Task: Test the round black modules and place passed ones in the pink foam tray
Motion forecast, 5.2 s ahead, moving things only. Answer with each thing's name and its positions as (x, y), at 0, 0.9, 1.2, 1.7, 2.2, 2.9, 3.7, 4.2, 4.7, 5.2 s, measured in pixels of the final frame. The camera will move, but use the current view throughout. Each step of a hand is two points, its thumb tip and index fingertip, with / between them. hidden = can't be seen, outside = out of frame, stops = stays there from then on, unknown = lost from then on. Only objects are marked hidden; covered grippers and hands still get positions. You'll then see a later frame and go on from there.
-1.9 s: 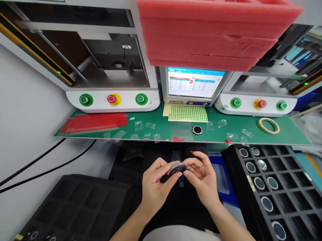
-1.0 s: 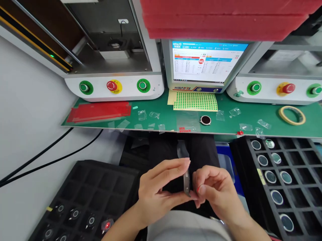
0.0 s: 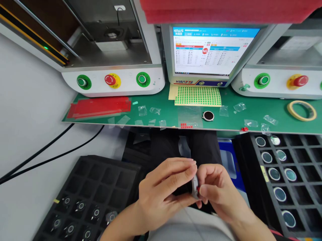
round black watch module: (195, 187) (180, 152) (178, 160) (182, 169) (193, 175) (197, 182) (194, 187) (194, 193) (191, 185) (194, 184)
left hand: (201, 198)/(201, 172) (175, 148)/(186, 142) (178, 156)/(184, 159) (183, 168)/(192, 168) (194, 184)/(201, 169) (195, 186)/(205, 174) (188, 166)/(199, 182) (186, 171)/(199, 186) (189, 167)/(197, 182) (189, 167)/(201, 184)
right hand: (197, 191)/(199, 191) (215, 159)/(214, 163) (221, 164)/(221, 169) (204, 173)/(203, 167) (196, 180)/(190, 163) (200, 186)/(196, 167) (187, 210)/(207, 173) (195, 222)/(211, 181) (189, 222)/(210, 179) (194, 213)/(215, 179)

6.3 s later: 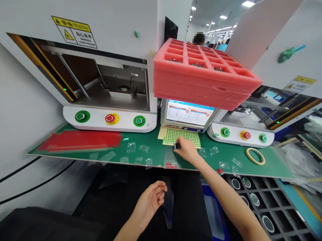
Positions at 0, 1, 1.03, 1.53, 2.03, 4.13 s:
round black watch module: (124, 88) (124, 88) (124, 88) (124, 88) (124, 88) (139, 136)
round black watch module: hidden hidden hidden (241, 107) (241, 107) (245, 138)
left hand: (162, 182)/(164, 185) (171, 184)/(170, 190) (172, 184)/(171, 190) (175, 202)/(171, 210) (173, 208)/(174, 213) (144, 135)/(147, 132)
right hand: (174, 144)/(177, 142) (191, 148)/(191, 141) (191, 147)/(191, 140) (227, 154)/(227, 153) (227, 160)/(230, 157) (243, 145)/(245, 142)

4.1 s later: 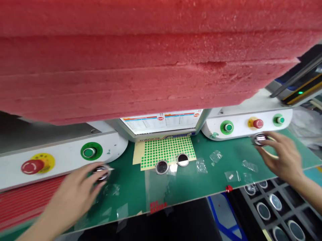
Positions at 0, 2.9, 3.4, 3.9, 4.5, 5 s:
round black watch module: (102, 173) (127, 171) (127, 171) (127, 171) (126, 171) outside
round black watch module: (260, 139) (245, 152) stops

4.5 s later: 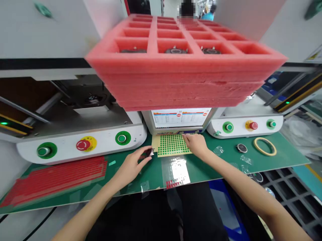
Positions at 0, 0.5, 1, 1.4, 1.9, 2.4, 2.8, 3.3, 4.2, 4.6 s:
round black watch module: (148, 153) (180, 233) outside outside outside outside outside (154, 222) (157, 216) (152, 224)
left hand: (152, 155)/(154, 148) outside/(184, 227) outside outside outside outside outside outside/(158, 233) (153, 238)/(154, 216) (156, 237)/(158, 223)
right hand: (182, 139)/(186, 142) outside outside outside outside outside outside outside outside (205, 149)/(206, 145)

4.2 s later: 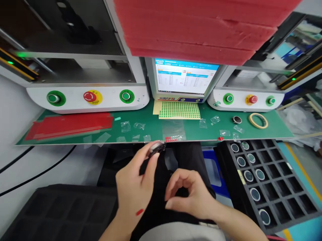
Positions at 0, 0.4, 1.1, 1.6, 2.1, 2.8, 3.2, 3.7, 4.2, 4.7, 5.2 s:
round black watch module: (156, 149) (152, 155) (157, 153) (130, 12) (248, 1) outside stops
round black watch module: (237, 120) (237, 120) (237, 120) (237, 120) (237, 120) (237, 120) (228, 131) (196, 170) (184, 178) (192, 189) (193, 192)
small red sticker: (139, 212) (112, 205) (113, 205) hidden outside (184, 157) (143, 193) (146, 209) (151, 237) outside outside
left hand: (154, 153)/(155, 142) (156, 154)/(157, 151) (159, 152)/(160, 148) unknown
right hand: (165, 194)/(173, 185) (202, 116)/(203, 114) (199, 123)/(197, 118) (173, 161)/(173, 156) unknown

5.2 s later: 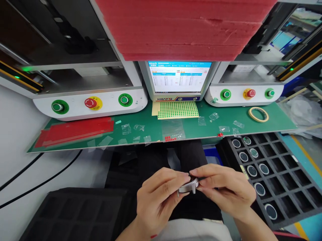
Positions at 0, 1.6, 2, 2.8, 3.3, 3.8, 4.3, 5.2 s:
round black watch module: (189, 186) outside hidden hidden hidden hidden hidden hidden
round black watch module: hidden hidden hidden outside (51, 226) (158, 181) (169, 184) (177, 184)
small red sticker: (153, 236) hidden hidden hidden outside (130, 231) (130, 220) hidden
left hand: (182, 189)/(192, 180) outside (108, 164)/(103, 162) outside (53, 221)/(54, 220) (161, 182)/(162, 171) (176, 202)/(171, 167) (178, 194)/(177, 171)
right hand: (201, 188)/(200, 189) (182, 156)/(180, 160) (182, 158)/(182, 158) (178, 159)/(182, 158) (176, 161)/(179, 159) (163, 178)/(169, 159) (175, 176)/(178, 160) (180, 191)/(182, 194)

